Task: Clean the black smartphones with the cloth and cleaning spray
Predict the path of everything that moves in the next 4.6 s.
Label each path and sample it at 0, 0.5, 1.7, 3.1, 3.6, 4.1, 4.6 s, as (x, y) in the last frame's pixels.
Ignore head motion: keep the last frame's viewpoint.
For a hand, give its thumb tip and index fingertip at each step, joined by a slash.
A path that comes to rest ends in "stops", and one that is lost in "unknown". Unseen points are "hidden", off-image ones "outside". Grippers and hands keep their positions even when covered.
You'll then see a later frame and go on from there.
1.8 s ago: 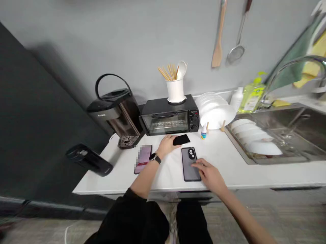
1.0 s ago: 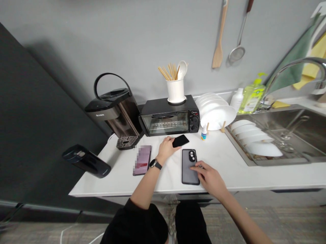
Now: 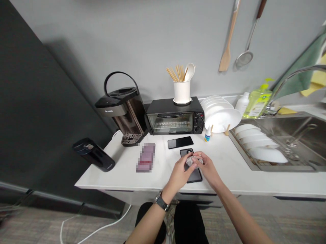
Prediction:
gray cleaning cloth: (194, 161) (189, 165) (200, 157) (207, 166) stops
small white and blue spray bottle: (208, 134) (208, 134) (208, 134) (208, 134) (201, 181) outside (272, 235)
left hand: (194, 164)/(193, 154) (187, 158)/(185, 167) (193, 153)/(192, 152) (199, 188)/(203, 171) (198, 178)/(196, 171) outside (148, 217)/(141, 232)
right hand: (194, 157)/(192, 155) (193, 158)/(189, 159) (209, 145)/(205, 145) (210, 144)/(213, 138) (200, 184)/(195, 179) outside (270, 225)/(260, 225)

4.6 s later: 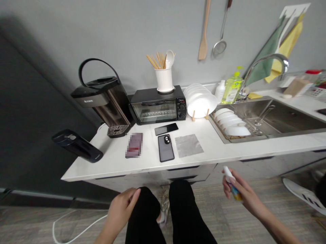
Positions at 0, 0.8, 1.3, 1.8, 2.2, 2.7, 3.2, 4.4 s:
smartphone in gray-black case: (166, 148) (166, 148) (166, 148) (166, 148) (166, 148) (167, 147) (169, 148) (175, 143)
gray cleaning cloth: (188, 145) (188, 145) (188, 145) (188, 145) (188, 145) (188, 145) (188, 145) (166, 150)
small white and blue spray bottle: (232, 184) (194, 140) (194, 139) (197, 139) (180, 169) (194, 131) (192, 118) (192, 119)
left hand: (138, 190)/(133, 203) (162, 137)/(162, 143) (162, 137)/(161, 143) (158, 137)/(160, 145) (184, 171)/(176, 175) (166, 154)/(166, 149) (164, 153)/(163, 146) (166, 158)/(161, 142)
right hand: (230, 177)/(225, 179) (191, 142)/(186, 133) (191, 141)/(188, 136) (195, 142)/(191, 137) (187, 175)/(176, 168) (192, 137)/(192, 123) (190, 123)/(200, 111) (163, 162)/(161, 155)

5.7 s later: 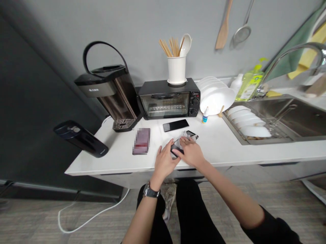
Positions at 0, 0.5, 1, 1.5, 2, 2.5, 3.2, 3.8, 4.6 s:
gray cleaning cloth: (179, 144) (188, 138) (182, 148) (178, 150) (191, 141) (182, 152) (181, 151) (180, 149) (186, 152)
right hand: (172, 151)/(177, 141) (184, 144)/(185, 137) (185, 155)/(182, 151) (171, 160)/(171, 153) (189, 145)/(189, 139) (177, 161)/(175, 156) (174, 159)/(174, 154) (172, 157)/(173, 152) (183, 156)/(182, 152)

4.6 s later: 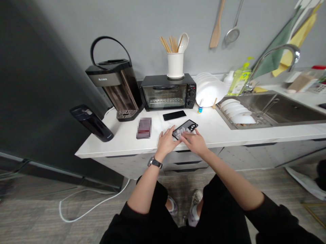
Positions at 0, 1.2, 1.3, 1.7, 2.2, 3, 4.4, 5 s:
gray cleaning cloth: (183, 134) (180, 135) (183, 133) (179, 132) (185, 127) (180, 136) (182, 128) (182, 129)
right hand: (181, 137)/(179, 136) (175, 142)/(176, 139) (181, 138)/(181, 136) (172, 139)/(175, 134) (178, 131)/(181, 127) (174, 143)/(173, 138) (185, 131)/(184, 128) (185, 132)/(183, 130)

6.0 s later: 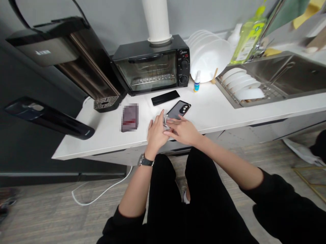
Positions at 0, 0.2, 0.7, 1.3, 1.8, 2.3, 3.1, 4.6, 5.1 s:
gray cleaning cloth: (168, 122) (175, 113) (167, 122) (167, 124) (169, 123) (167, 123) (176, 110) (167, 125) (167, 121)
right hand: (165, 132)/(165, 127) (178, 117)/(178, 112) (169, 131)/(165, 124) (166, 133)/(165, 125) (169, 131)/(167, 125) (166, 135)/(164, 127) (175, 122)/(178, 111) (164, 136)/(164, 124) (164, 138)/(164, 125)

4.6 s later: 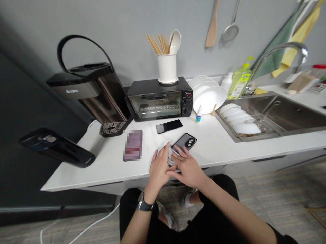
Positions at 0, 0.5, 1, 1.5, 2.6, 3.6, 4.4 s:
gray cleaning cloth: (173, 157) (172, 153) (171, 153) (178, 147) (189, 137) (175, 152) (175, 153)
right hand: (169, 170)/(169, 155) (169, 172)/(169, 157) (166, 171)/(169, 156) (174, 160)/(179, 145) (182, 149)/(184, 138) (173, 165)/(169, 159) (173, 164)/(170, 156)

